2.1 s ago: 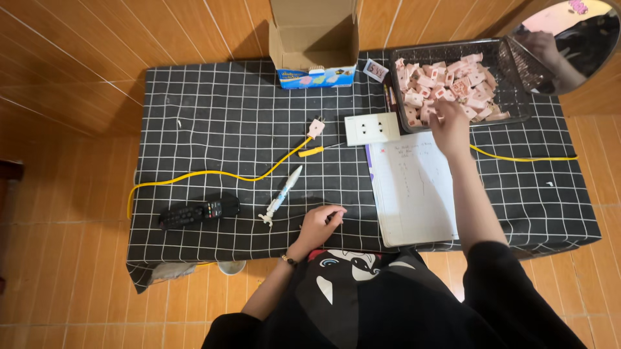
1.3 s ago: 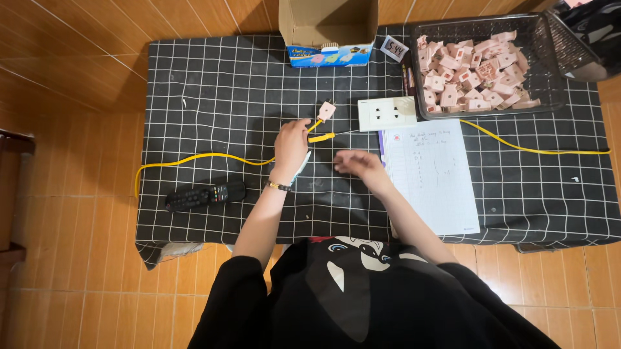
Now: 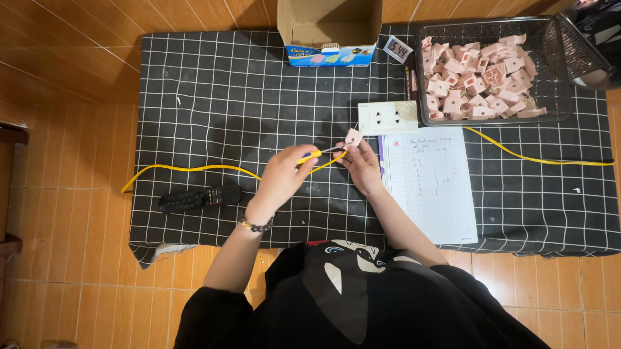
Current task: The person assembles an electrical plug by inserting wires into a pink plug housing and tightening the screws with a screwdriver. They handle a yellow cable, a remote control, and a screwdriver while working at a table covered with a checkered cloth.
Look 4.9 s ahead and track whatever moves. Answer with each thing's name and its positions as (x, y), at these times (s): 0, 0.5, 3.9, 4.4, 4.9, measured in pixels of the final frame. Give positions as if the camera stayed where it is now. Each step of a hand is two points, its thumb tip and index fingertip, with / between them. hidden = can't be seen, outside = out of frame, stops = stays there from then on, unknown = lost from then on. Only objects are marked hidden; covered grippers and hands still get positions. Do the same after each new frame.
yellow and blue screwdriver: hidden hidden hidden (214, 178) (316, 164)
left hand: (316, 158)/(318, 148) (330, 162)/(329, 154) unknown

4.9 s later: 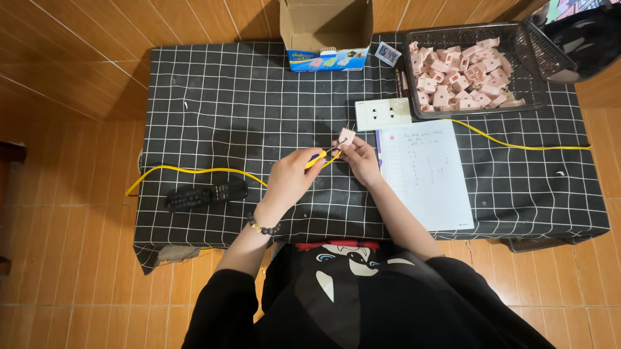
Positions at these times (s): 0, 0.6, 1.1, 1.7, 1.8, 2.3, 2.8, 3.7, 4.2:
pink plug housing: (346, 138) (346, 139) (355, 146) (344, 162) stops
yellow and blue screwdriver: (321, 155) (322, 152) (275, 155) (283, 145) (285, 147) (324, 179) (314, 193) (330, 201) (329, 201)
white novelty pen: (291, 178) (291, 178) (291, 178) (289, 149) (290, 150) (343, 175) (487, 172) hidden hidden
lined notebook: (424, 175) (424, 175) (424, 175) (424, 175) (424, 175) (424, 175) (424, 175) (604, 210) (528, 280)
left hand: (322, 162)/(321, 151) (328, 161)/(332, 155) (285, 162)/(274, 156) (291, 151)/(284, 143) (293, 154)/(285, 151) (344, 182)/(328, 182) (328, 194)/(323, 192) (337, 202)/(335, 204) (336, 202)/(334, 206)
right hand: (340, 143)/(337, 128) (339, 144)/(337, 131) (353, 151)/(346, 146) (338, 164)/(339, 171) (338, 167)/(343, 178) (337, 199)/(338, 172) (479, 179)/(482, 179) (611, 224)/outside (491, 286)/(521, 289)

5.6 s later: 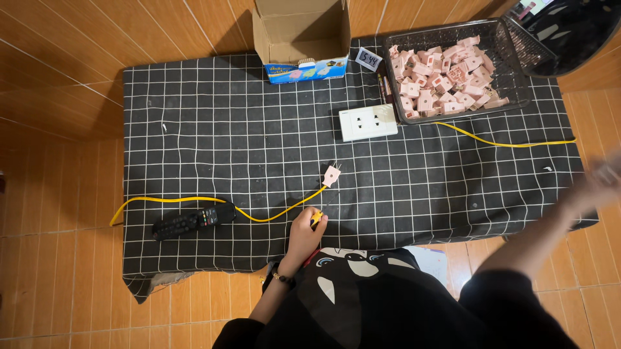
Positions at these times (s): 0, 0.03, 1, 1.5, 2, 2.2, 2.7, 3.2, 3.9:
yellow and blue screwdriver: (318, 216) (318, 217) (322, 193) (315, 189) (303, 193) (304, 195) (318, 182) (318, 175) (321, 174)
white novelty pen: (593, 144) (595, 144) (508, 123) stops
left hand: (324, 215)/(320, 220) (324, 216)/(320, 220) (328, 200)/(320, 194) (325, 194)/(318, 189) (306, 201)/(298, 191) (306, 203)/(303, 192) (313, 195)/(315, 189) (326, 177)/(309, 186) (320, 177)/(310, 183)
right hand: (613, 155)/(600, 156) (588, 144)/(585, 139) (395, 171)/(399, 161) (343, 182)/(334, 175) (333, 169)/(325, 159) (331, 174)/(325, 158) stops

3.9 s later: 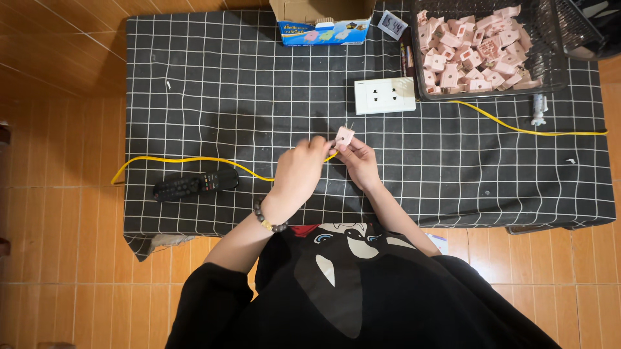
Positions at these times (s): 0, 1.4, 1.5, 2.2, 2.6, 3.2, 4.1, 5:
yellow and blue screwdriver: (330, 144) (314, 147) (314, 146) (321, 145) (319, 148) (326, 91) (323, 90) (359, 79)
left hand: (329, 147)/(317, 153) (317, 150)/(315, 143) (317, 150)/(316, 140) (321, 151)/(320, 146) (317, 153)/(322, 143) (330, 98)/(335, 86) (326, 95)/(328, 81) (362, 78)/(361, 76)
right hand: (337, 143)/(335, 131) (343, 139)/(335, 128) (346, 138)/(336, 129) stops

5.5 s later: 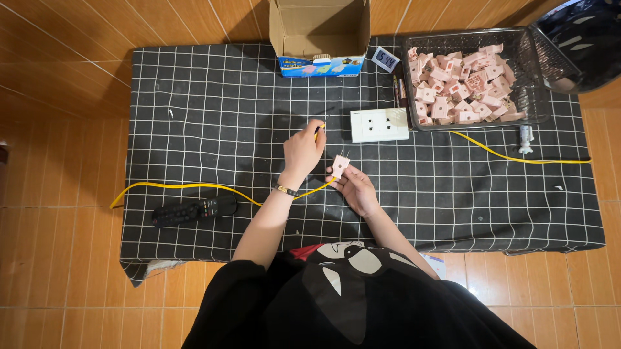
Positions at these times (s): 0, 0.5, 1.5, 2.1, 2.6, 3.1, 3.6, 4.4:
yellow and blue screwdriver: (321, 125) (333, 120) (306, 142) (330, 172) (329, 173) (329, 173) (298, 185) (321, 181)
left hand: (321, 129)/(322, 125) (336, 120)/(335, 118) (319, 141)/(316, 138) (334, 186)/(340, 159) (337, 185)/(341, 159) (337, 189)/(342, 161) (311, 183)/(308, 183) (317, 188)/(322, 184)

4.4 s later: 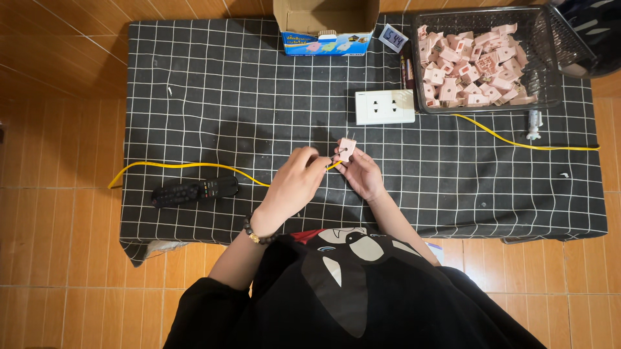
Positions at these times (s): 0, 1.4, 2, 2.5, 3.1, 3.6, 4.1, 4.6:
pink plug housing: (345, 148) (345, 149) (346, 149) (349, 147) (348, 147) (351, 150) (345, 148) (347, 128)
pink plug cover half: hidden hidden hidden hidden hidden (345, 148) (320, 139) (320, 139)
yellow and blue screwdriver: (325, 160) (323, 156) (321, 155) (322, 157) (295, 141) stops
left hand: (321, 168)/(326, 164) (324, 150)/(312, 160) (316, 155)/(318, 155) (321, 160)/(323, 152) (296, 146)/(296, 134) (343, 160)/(346, 133) (333, 159)/(332, 149) (333, 160)/(334, 155)
right hand: (353, 150)/(337, 138) (350, 151)/(338, 138) (350, 151)/(338, 140) (353, 149)/(341, 138) (354, 148)/(341, 134) (348, 149)/(339, 141) (347, 153)/(340, 135) (371, 145)/(374, 127)

